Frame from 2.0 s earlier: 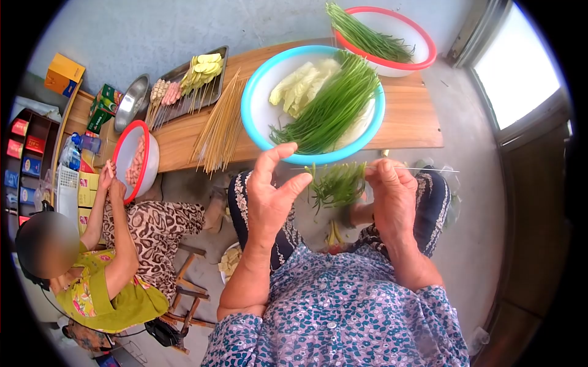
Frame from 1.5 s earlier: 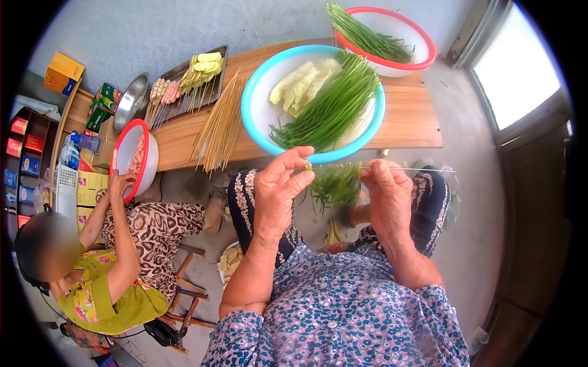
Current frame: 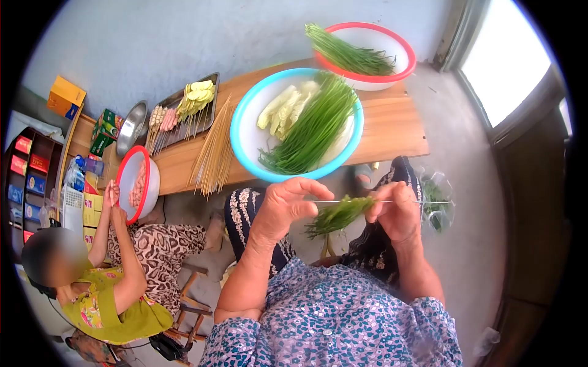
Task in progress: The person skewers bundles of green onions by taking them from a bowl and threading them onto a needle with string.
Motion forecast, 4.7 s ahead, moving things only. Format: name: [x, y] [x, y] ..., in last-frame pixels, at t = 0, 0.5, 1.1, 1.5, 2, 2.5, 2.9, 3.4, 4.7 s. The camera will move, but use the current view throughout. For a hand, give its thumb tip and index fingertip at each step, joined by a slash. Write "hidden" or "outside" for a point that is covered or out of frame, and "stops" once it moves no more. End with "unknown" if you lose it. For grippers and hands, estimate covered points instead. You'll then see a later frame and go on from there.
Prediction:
metal skewer with green onions: [347, 209] [384, 187] [388, 188] [383, 187] [377, 186] [373, 184] [373, 172] [363, 173] [348, 188]
green onion stalk: hidden hidden hidden hidden hidden [319, 113] [313, 110] [313, 160] [311, 187]
left hand: [319, 202]/[321, 191] [338, 118]/[337, 114] [327, 114]/[327, 114] [332, 120]/[332, 120] [336, 115]/[333, 114] [325, 113]/[322, 115] [318, 114]/[319, 111] [312, 149]/[318, 142] [308, 170]/[318, 167]
right hand: [405, 185]/[377, 198] [428, 180]/[407, 186] [430, 182]/[410, 187] [428, 182]/[406, 186] [423, 181]/[401, 186] [419, 179]/[397, 183] [413, 170]/[391, 172] [403, 176]/[381, 175] [396, 183]/[372, 188]

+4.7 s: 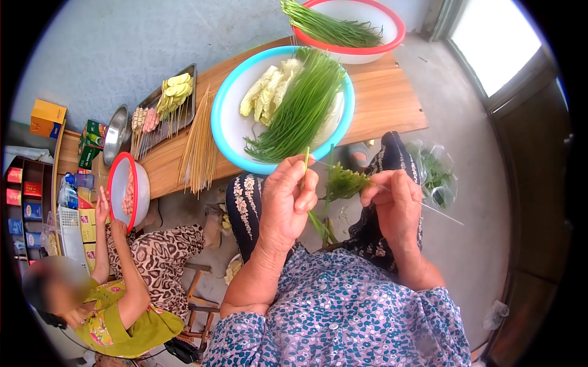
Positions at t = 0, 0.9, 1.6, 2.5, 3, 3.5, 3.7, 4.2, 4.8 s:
metal skewer with green onions: [346, 181] [352, 186] [353, 187] [358, 176] [368, 168] [363, 166] [361, 166] [357, 167] [357, 171]
green onion stalk: [304, 183] [313, 194] [309, 210] hidden hidden hidden hidden hidden hidden
green onion stalk: hidden hidden hidden hidden hidden [297, 85] [291, 110] [312, 166] [316, 172]
left hand: [298, 164]/[310, 159] [315, 178]/[318, 172] [310, 173]/[317, 171] [312, 138]/[312, 132] [328, 99]/[325, 95] [303, 88]/[304, 84] [292, 96]/[294, 87] [313, 155]/[322, 149] [316, 159]/[324, 153]
right hand: [402, 172]/[374, 178] [405, 166]/[383, 178] [407, 177]/[381, 184] [410, 160]/[389, 170] [415, 158]/[394, 168] [410, 156]/[390, 165] [411, 155]/[390, 165] [407, 163]/[382, 168] [409, 165]/[384, 172]

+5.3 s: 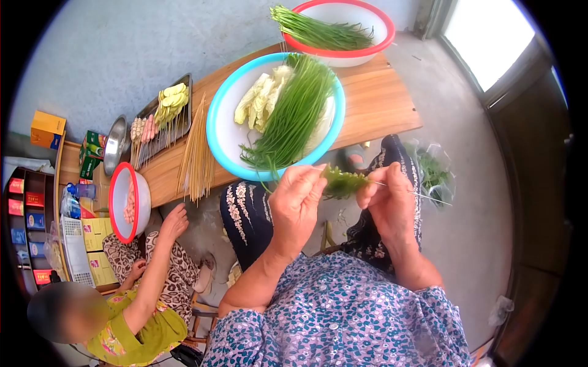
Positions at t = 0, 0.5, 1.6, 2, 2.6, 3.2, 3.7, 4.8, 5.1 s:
metal skewer with green onions: [345, 181] [378, 186] [367, 167] [348, 168] [342, 175] [336, 182] [332, 185] [363, 174] [360, 168]
green onion stalk: hidden hidden [299, 102] [296, 162] [300, 180] [310, 180] hidden hidden hidden
left hand: [322, 179]/[321, 166] [361, 205]/[357, 186] [302, 100]/[302, 96] [291, 155]/[301, 150] [293, 171]/[307, 164] [308, 178]/[315, 172] [306, 177]/[311, 168] [319, 106]/[316, 104] [306, 107]/[308, 106]
right hand: [397, 165]/[372, 176] [426, 161]/[407, 180] [415, 156]/[396, 170] [397, 158]/[373, 167] unknown

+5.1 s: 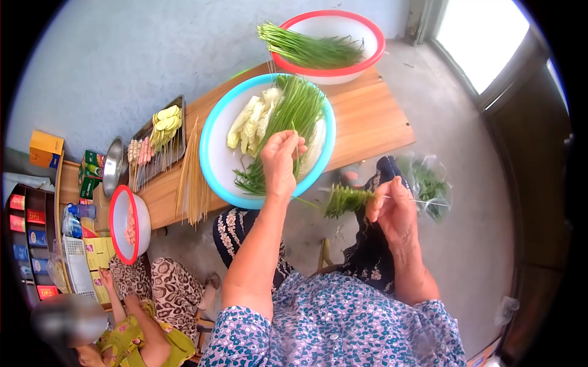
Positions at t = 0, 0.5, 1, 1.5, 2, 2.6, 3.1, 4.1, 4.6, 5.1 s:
metal skewer with green onions: [349, 197] [333, 199] [330, 207] [332, 210] [333, 208] [332, 204] [363, 205] [355, 198] [326, 209] [321, 215]
green onion stalk: [297, 147] [295, 198] [294, 206] [296, 208] [297, 206] hidden hidden hidden hidden hidden
green onion stalk: hidden hidden hidden hidden hidden hidden hidden [287, 134] [282, 210] [284, 220]
left hand: [295, 135]/[296, 134] [296, 190]/[296, 182] [295, 196]/[296, 192] [296, 197]/[297, 192] [298, 198]/[297, 194] [309, 203]/[305, 195] [317, 226]/[325, 213] [295, 123]/[298, 121] [278, 200]/[286, 191] [278, 209]/[287, 202]
right hand: [399, 179]/[379, 194] [383, 187]/[360, 195] [382, 192]/[359, 199] [385, 195]/[361, 202] [385, 197]/[361, 204] [385, 187]/[361, 198] [415, 181]/[398, 198] [408, 181]/[387, 198] [386, 194]/[358, 205] [380, 199]/[354, 209]

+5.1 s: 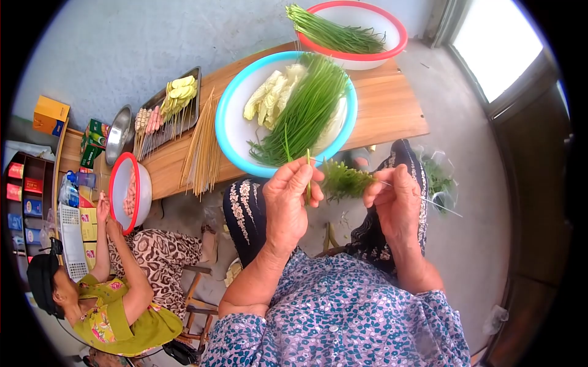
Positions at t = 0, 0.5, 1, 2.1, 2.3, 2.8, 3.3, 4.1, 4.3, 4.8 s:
metal skewer with green onions: [346, 178] [342, 178] [327, 173] [323, 172] [321, 172] [323, 177] [325, 178] [302, 158] [316, 143] [370, 26]
left hand: [305, 167]/[313, 161] [317, 172]/[317, 163] [299, 158]/[296, 142] [271, 158]/[265, 142] unknown
right hand: [404, 166]/[379, 174] [399, 160]/[376, 171] [407, 141]/[369, 148] [360, 168]/[350, 149] [351, 169]/[344, 151] [344, 179]/[344, 156] [344, 179]/[339, 156] [425, 207]/[416, 197] [439, 199]/[425, 196] [484, 71]/[466, 75]

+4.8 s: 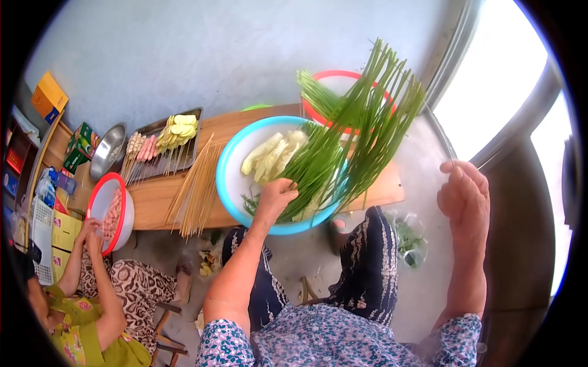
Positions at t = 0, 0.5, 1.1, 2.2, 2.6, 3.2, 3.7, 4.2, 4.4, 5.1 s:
metal skewer with green onions: [379, 119] [399, 38] [326, 88] [328, 102] stops
left hand: [294, 192]/[293, 188] [294, 172]/[295, 170] [297, 172]/[298, 172] [242, 159]/[243, 160] [193, 195]/[196, 195] [211, 203]/[212, 202] [223, 193]/[221, 197] [227, 196]/[224, 195] [231, 219]/[230, 220] [238, 220]/[239, 232]
right hand: [458, 168]/[444, 170] [434, 36]/[425, 37] [321, 84]/[320, 87] [316, 145]/[315, 144] [304, 158]/[302, 156] [293, 159]/[291, 158] [296, 163]/[295, 161] [302, 162]/[300, 160] [306, 161]/[304, 160] [306, 162]/[305, 162]

